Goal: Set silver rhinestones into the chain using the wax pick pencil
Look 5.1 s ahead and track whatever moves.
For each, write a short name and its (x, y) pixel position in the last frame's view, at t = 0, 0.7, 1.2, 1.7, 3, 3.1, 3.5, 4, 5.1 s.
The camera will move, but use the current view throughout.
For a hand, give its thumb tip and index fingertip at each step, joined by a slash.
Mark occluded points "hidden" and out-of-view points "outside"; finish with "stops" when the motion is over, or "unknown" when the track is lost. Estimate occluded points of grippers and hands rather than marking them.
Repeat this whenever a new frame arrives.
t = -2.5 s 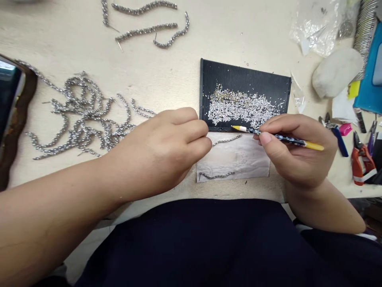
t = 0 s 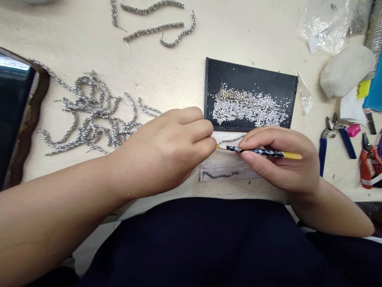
wax pick pencil with yellow tips: (258, 151) (257, 155) (260, 156) (374, 94) (317, 111) (277, 131) (257, 144) stops
small clear plastic glue cone: (306, 96) (306, 96) (306, 96) (306, 96) (289, 127) (260, 149) (238, 156) (237, 154) (238, 153)
right hand: (239, 154)/(238, 158) (239, 156)/(239, 163) (242, 156)/(241, 162) (325, 102)/(348, 72) (285, 133)/(280, 126) (261, 154)/(252, 153) (248, 156)/(239, 161) (247, 155)/(237, 161) (246, 154)/(236, 158)

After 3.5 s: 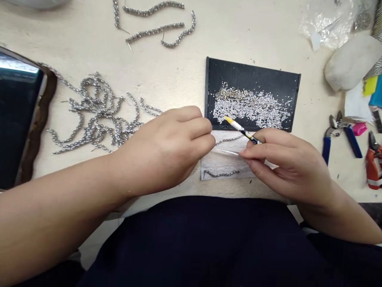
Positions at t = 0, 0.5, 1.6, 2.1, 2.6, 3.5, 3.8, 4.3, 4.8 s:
wax pick pencil with yellow tips: (258, 143) (256, 142) (257, 142) (264, 141) (262, 139) (267, 138) (268, 137) (282, 130) (269, 138)
small clear plastic glue cone: (239, 155) (237, 153) (238, 152) (246, 152) (244, 150) (250, 149) (251, 148) (265, 144) (253, 151)
right hand: (249, 155)/(240, 160) (248, 155)/(238, 160) (247, 153)/(237, 157) (256, 153)/(247, 158) (254, 150)/(244, 155) (260, 150)/(252, 157) (261, 150)/(253, 156) (273, 146)/(262, 153) (263, 152)/(255, 160)

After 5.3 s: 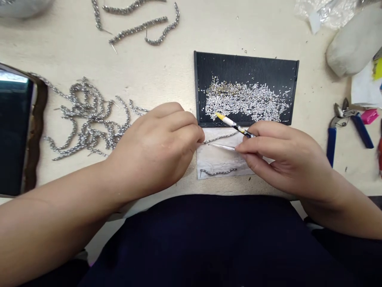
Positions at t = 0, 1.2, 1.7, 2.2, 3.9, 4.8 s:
wax pick pencil with yellow tips: (251, 136) (250, 135) (249, 134) (250, 136) (345, 63) hidden
small clear plastic glue cone: (235, 149) (234, 149) (234, 149) (233, 150) (310, 75) (301, 76)
right hand: (247, 150)/(236, 156) (246, 149)/(235, 155) (246, 149)/(235, 157) (245, 150)/(235, 157) (312, 78)/(307, 78) unknown

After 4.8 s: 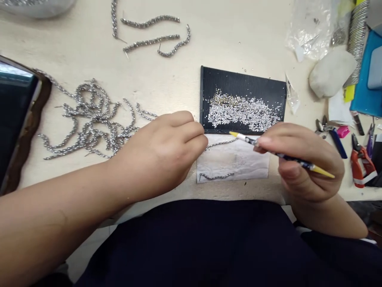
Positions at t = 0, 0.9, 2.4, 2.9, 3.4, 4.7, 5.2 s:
wax pick pencil with yellow tips: hidden (248, 161) (244, 163) (246, 163) (266, 141) (245, 161) (243, 160)

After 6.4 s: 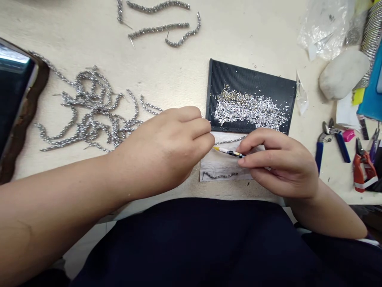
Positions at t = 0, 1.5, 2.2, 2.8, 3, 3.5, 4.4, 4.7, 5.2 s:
wax pick pencil with yellow tips: (248, 159) (254, 157) (253, 155) (250, 156) (248, 156) (272, 142) (258, 156) stops
right hand: (248, 160)/(239, 170) (251, 159)/(245, 166) (249, 158)/(244, 162) (248, 159)/(241, 163) (245, 159)/(238, 165) (259, 143)/(257, 142) (248, 157)/(244, 163) stops

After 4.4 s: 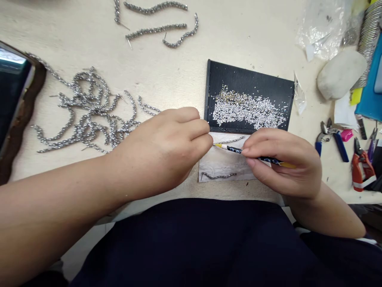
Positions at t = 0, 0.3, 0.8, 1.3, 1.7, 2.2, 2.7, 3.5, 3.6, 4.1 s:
wax pick pencil with yellow tips: (256, 156) (258, 155) (258, 156) (258, 155) (256, 154) (261, 141) (265, 148) (260, 155) (259, 155) (261, 141)
right hand: (246, 157)/(242, 163) (249, 158)/(246, 161) (247, 159)/(243, 162) (248, 158)/(244, 161) (246, 157)/(242, 159) (251, 144)/(246, 143) (251, 150)/(250, 149) (248, 156)/(244, 160) (248, 156)/(244, 160) (251, 145)/(246, 143)

